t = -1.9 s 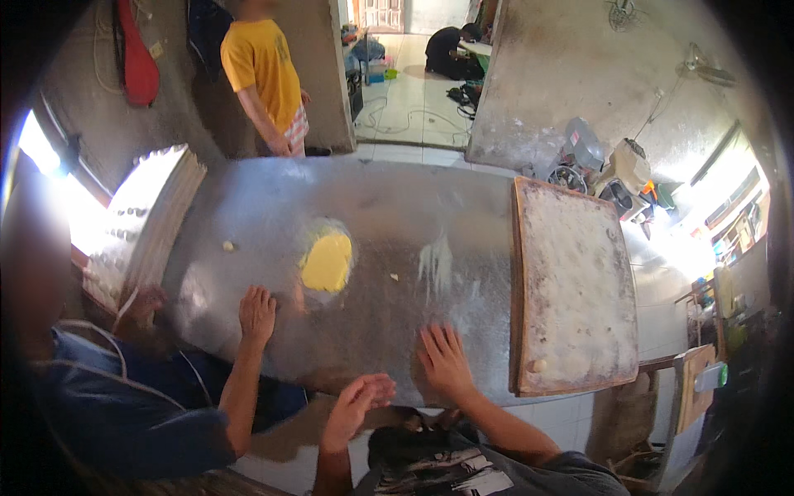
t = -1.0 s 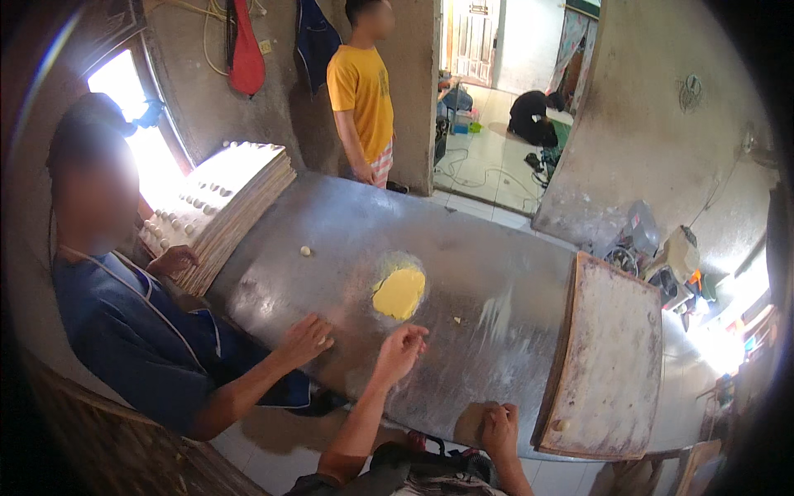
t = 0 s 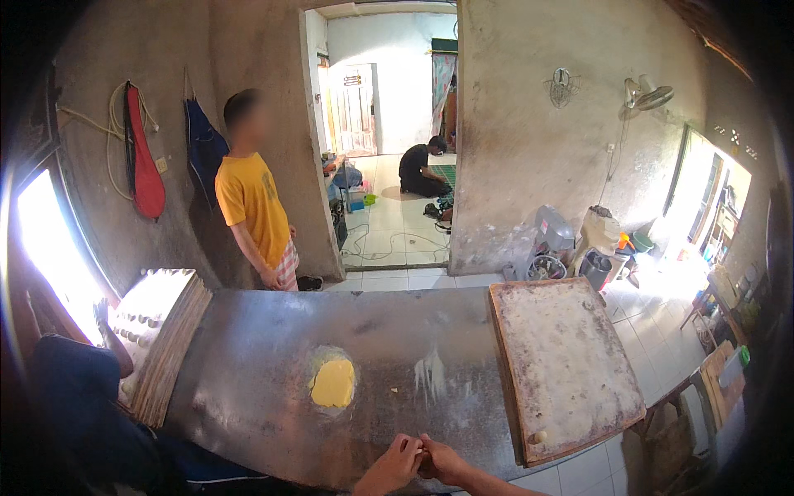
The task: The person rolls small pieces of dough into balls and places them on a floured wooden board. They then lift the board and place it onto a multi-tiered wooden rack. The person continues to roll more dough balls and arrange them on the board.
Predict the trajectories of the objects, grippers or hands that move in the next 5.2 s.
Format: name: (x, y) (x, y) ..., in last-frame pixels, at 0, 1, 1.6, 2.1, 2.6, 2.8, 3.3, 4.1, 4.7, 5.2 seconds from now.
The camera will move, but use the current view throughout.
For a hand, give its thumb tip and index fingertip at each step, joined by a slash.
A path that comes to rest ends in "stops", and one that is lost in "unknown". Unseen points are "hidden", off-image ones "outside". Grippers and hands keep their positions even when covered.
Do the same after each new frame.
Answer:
small dough piece: hidden (372, 452) hidden hidden hidden hidden hidden hidden (517, 454) (460, 463)
pale dough ball: hidden hidden hidden hidden hidden hidden hidden (627, 353) (527, 438) hidden
left hand: (413, 455)/(414, 446) (365, 450)/(364, 448) (367, 468)/(378, 476) (378, 469)/(383, 468) (370, 473)/(376, 471) (375, 472)/(380, 471) (376, 471)/(382, 470) (378, 458)/(386, 458) (496, 459)/(498, 454) (465, 476)/(467, 471)
right hand: (422, 445)/(413, 455) (441, 467)/(434, 445) (426, 448)/(428, 425) (432, 421)/(441, 397) (430, 427)/(435, 405) (426, 416)/(432, 392) (434, 397)/(438, 374) (598, 367)/(602, 350) (526, 445)/(530, 430) (467, 457)/(452, 479)

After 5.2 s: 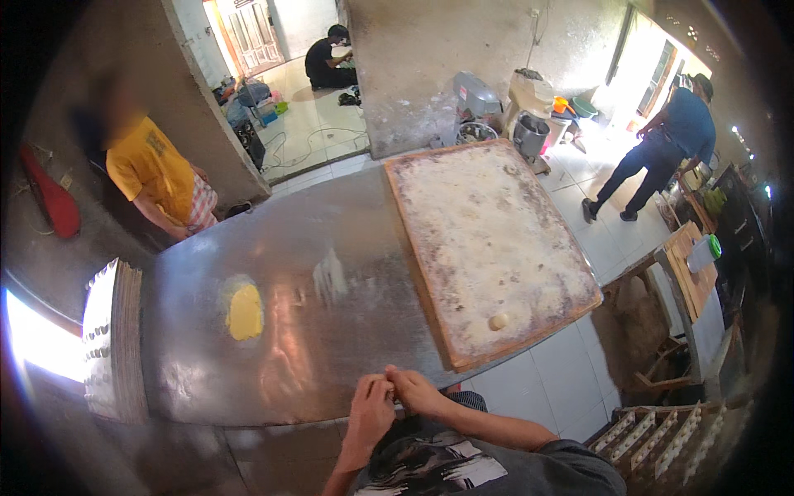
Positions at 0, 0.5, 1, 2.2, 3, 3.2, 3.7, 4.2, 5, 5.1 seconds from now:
small dough piece: (375, 379) (333, 387) (297, 392) (291, 389) (291, 383) (296, 381) (394, 379) (390, 385) hidden hidden
left hand: (390, 390)/(389, 386) (263, 376)/(264, 375) (296, 389)/(297, 387) (287, 393)/(291, 393) (285, 377)/(290, 377) (299, 368)/(302, 369) (395, 378)/(394, 375) (393, 387)/(390, 383) (355, 385)/(345, 372) (330, 393)/(326, 382)
right hand: (387, 368)/(381, 393) (369, 358)/(368, 339) (340, 347)/(341, 323) (329, 310)/(334, 288) (480, 320)/(492, 293) (510, 359)/(529, 340) (461, 339)/(474, 329) (491, 331)/(501, 318) (388, 371)/(392, 359) (380, 358)/(382, 337)

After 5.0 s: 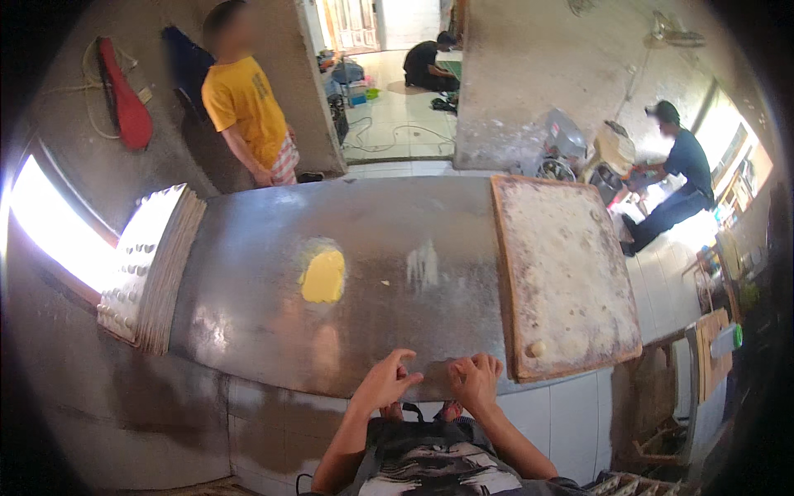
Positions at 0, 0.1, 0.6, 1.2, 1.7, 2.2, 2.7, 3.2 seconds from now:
left hand: (419, 374)/(410, 360) (392, 376)/(387, 365) (341, 368)/(346, 366) (347, 376)/(353, 374) (334, 374)/(341, 374) (338, 373)/(343, 373) (390, 359)/(397, 359) (473, 388)/(476, 387)
right hand: (450, 368)/(456, 357) (445, 355)/(452, 335) (431, 343)/(441, 320) (430, 322)/(446, 301) (443, 312)/(453, 292) (447, 300)/(461, 283) (512, 265)/(524, 252) (545, 388)/(576, 375)

